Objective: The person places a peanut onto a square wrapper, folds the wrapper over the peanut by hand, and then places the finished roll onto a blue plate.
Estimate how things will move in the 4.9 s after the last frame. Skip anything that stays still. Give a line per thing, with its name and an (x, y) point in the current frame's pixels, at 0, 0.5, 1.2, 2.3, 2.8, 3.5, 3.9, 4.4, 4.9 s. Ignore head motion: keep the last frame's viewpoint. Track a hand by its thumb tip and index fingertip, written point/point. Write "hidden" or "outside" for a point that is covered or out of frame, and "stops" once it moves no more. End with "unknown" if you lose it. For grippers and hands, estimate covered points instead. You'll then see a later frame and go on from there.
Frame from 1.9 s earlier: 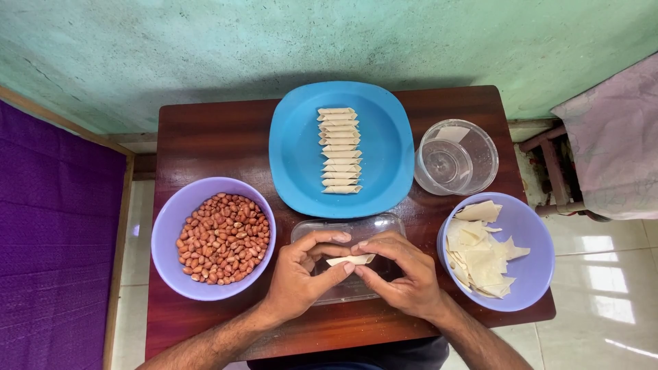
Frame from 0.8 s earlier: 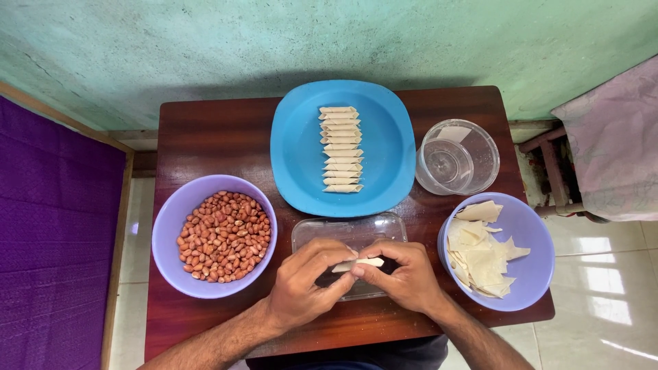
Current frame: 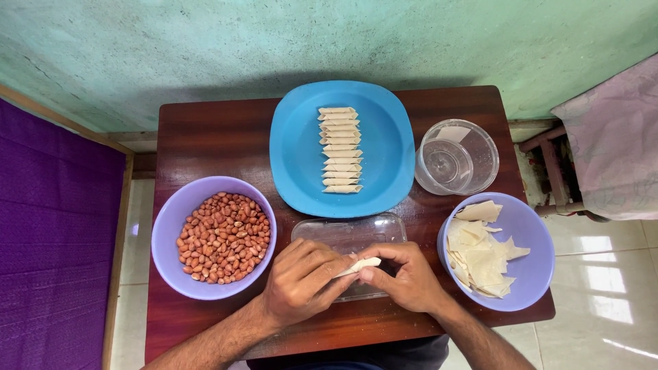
rolled dough wrapper: (359, 266) (357, 268) (356, 267) (360, 262) (369, 259) (350, 259) (346, 258) stops
left hand: (360, 270)/(353, 258) (360, 269)/(352, 260) (358, 272)/(352, 258) (358, 273)/(351, 259) (343, 261)/(348, 249) (352, 268)/(351, 255) (346, 258)/(351, 256) (347, 260)/(348, 252) (350, 266)/(346, 249)
right hand: (357, 272)/(351, 268) (356, 274)/(354, 267) (359, 275)/(353, 261) (361, 272)/(361, 255) (371, 266)/(372, 250) (367, 270)/(369, 247) (370, 264)/(368, 256) (367, 263)/(364, 252) (371, 257)/(363, 248)

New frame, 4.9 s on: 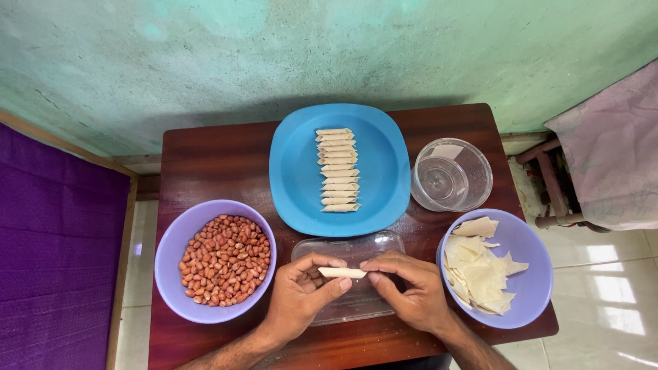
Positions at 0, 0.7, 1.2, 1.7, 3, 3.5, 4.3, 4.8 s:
rolled dough wrapper: (342, 272) (343, 272) (348, 276) (348, 282) (367, 272) (366, 275) (355, 272) (364, 268)
left hand: (349, 284)/(345, 267) (348, 284)/(346, 267) (353, 288)/(350, 269) (356, 290)/(351, 275) (355, 291)/(353, 278) (358, 291)/(354, 270) (350, 285)/(346, 271) (358, 294)/(351, 280)
right hand: (370, 275)/(362, 266) (364, 281)/(360, 266) (356, 286)/(356, 268) (356, 287)/(358, 273) (365, 281)/(367, 266) (363, 285)/(368, 261) (362, 282)/(361, 261) (362, 274)/(357, 267)

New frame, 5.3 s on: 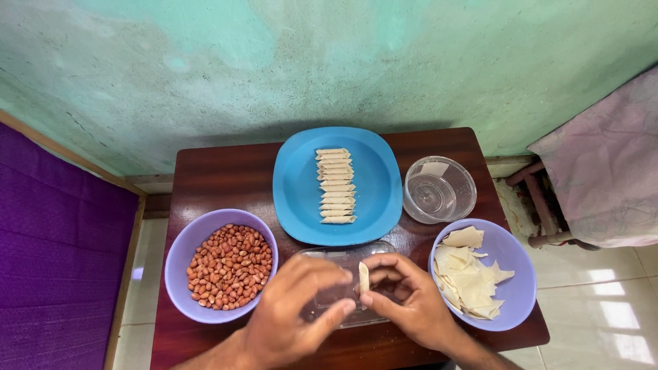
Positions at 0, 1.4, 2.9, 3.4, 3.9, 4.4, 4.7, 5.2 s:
rolled dough wrapper: (364, 281) (334, 148) stops
left hand: (354, 303)/(347, 277) (318, 146)/(323, 142) (317, 144)/(309, 150) (373, 236)/(354, 233) (440, 273)/(439, 272) (452, 239)/(452, 236) (452, 240)/(466, 228) (467, 236)/(480, 227)
right hand: (362, 297)/(362, 268) (343, 151)/(339, 141) (356, 141)/(353, 137) (448, 234)/(434, 224) (471, 305)/(460, 257) (500, 273)/(494, 265) (508, 289)/(491, 273) (516, 282)/(504, 264)

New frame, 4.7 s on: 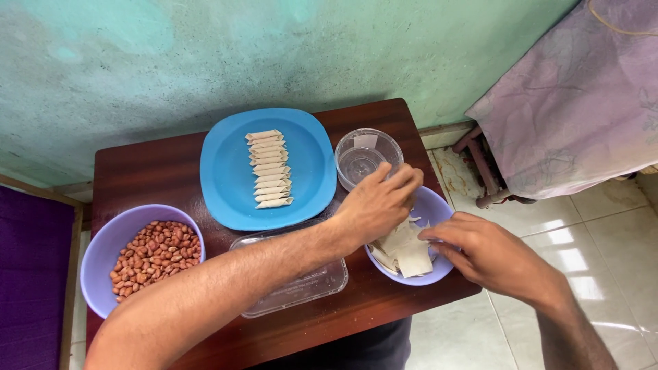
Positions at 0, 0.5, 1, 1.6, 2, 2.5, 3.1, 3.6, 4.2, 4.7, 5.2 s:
left hand: (387, 211)/(399, 198) (402, 205)/(412, 195) (412, 218)/(418, 206) (383, 251)/(402, 218) (394, 209)/(402, 204) (386, 210)/(402, 200) (395, 229)/(403, 218) (401, 206)/(403, 207) (405, 208)/(406, 208) (407, 221)/(410, 207) (411, 215)/(414, 206)
right hand: (434, 250)/(421, 237) (439, 243)/(430, 227) (438, 245)/(433, 226) (418, 248)/(413, 237) (408, 247)/(406, 236) (406, 238)/(405, 232) (426, 218)/(414, 215) (429, 235)/(421, 208) (427, 221)/(427, 207) (434, 227)/(432, 216) (425, 240)/(426, 217)

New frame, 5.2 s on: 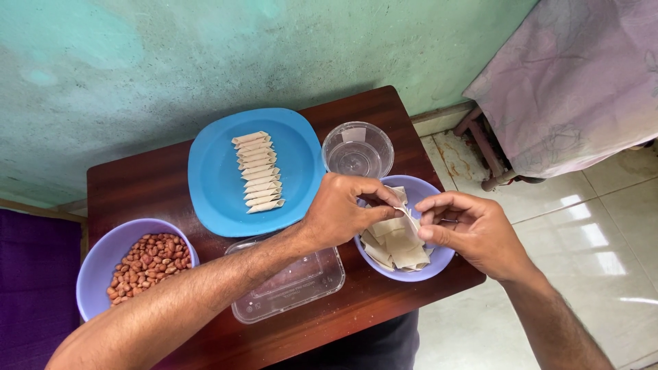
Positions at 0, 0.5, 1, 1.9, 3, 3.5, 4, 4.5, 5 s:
square dough wrapper: (409, 217) (406, 198) (380, 236) (164, 322) (195, 285) (207, 278) (206, 284) (215, 279) (219, 275)
left hand: (401, 212)/(403, 202) (391, 191)/(391, 183) (381, 227)/(380, 202) (274, 279)/(265, 241) (261, 262)/(259, 251) (265, 265)/(268, 245) (277, 263)/(278, 243) (262, 266)/(268, 249) (265, 274)/(270, 270)
right hand: (420, 235)/(420, 211) (427, 236)/(422, 197) (409, 228)/(406, 224) (292, 301)/(285, 292) (290, 274)/(305, 270) (301, 258)/(300, 249) (292, 290)/(292, 277) (320, 261)/(303, 254) (329, 256)/(305, 243)

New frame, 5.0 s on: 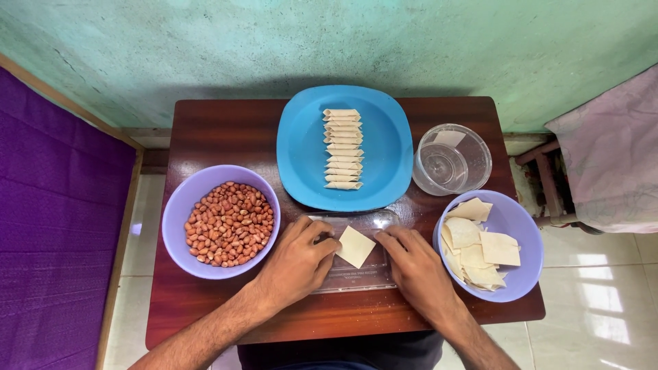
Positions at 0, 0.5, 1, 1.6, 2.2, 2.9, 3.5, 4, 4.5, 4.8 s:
square dough wrapper: (355, 247) (351, 250) (326, 256) (281, 260) (209, 266) (209, 266) (209, 266) (209, 266) (209, 266) hidden
left hand: (332, 251)/(338, 249) (341, 262)/(341, 257) (350, 281)/(348, 260) (350, 295)/(358, 262) (194, 261)/(194, 266) (193, 226)/(211, 206) (224, 251)/(220, 220) (214, 217)/(225, 211) (205, 211)/(221, 203) (205, 209)/(223, 196)
right hand: (397, 251)/(378, 232) (356, 271)/(359, 255) (358, 250)/(352, 237) (284, 220)/(275, 207) (234, 247)/(239, 237) (242, 213)/(235, 213) (256, 218)/(241, 217) (252, 217)/(242, 220) (230, 253)/(219, 239) (242, 221)/(233, 220)

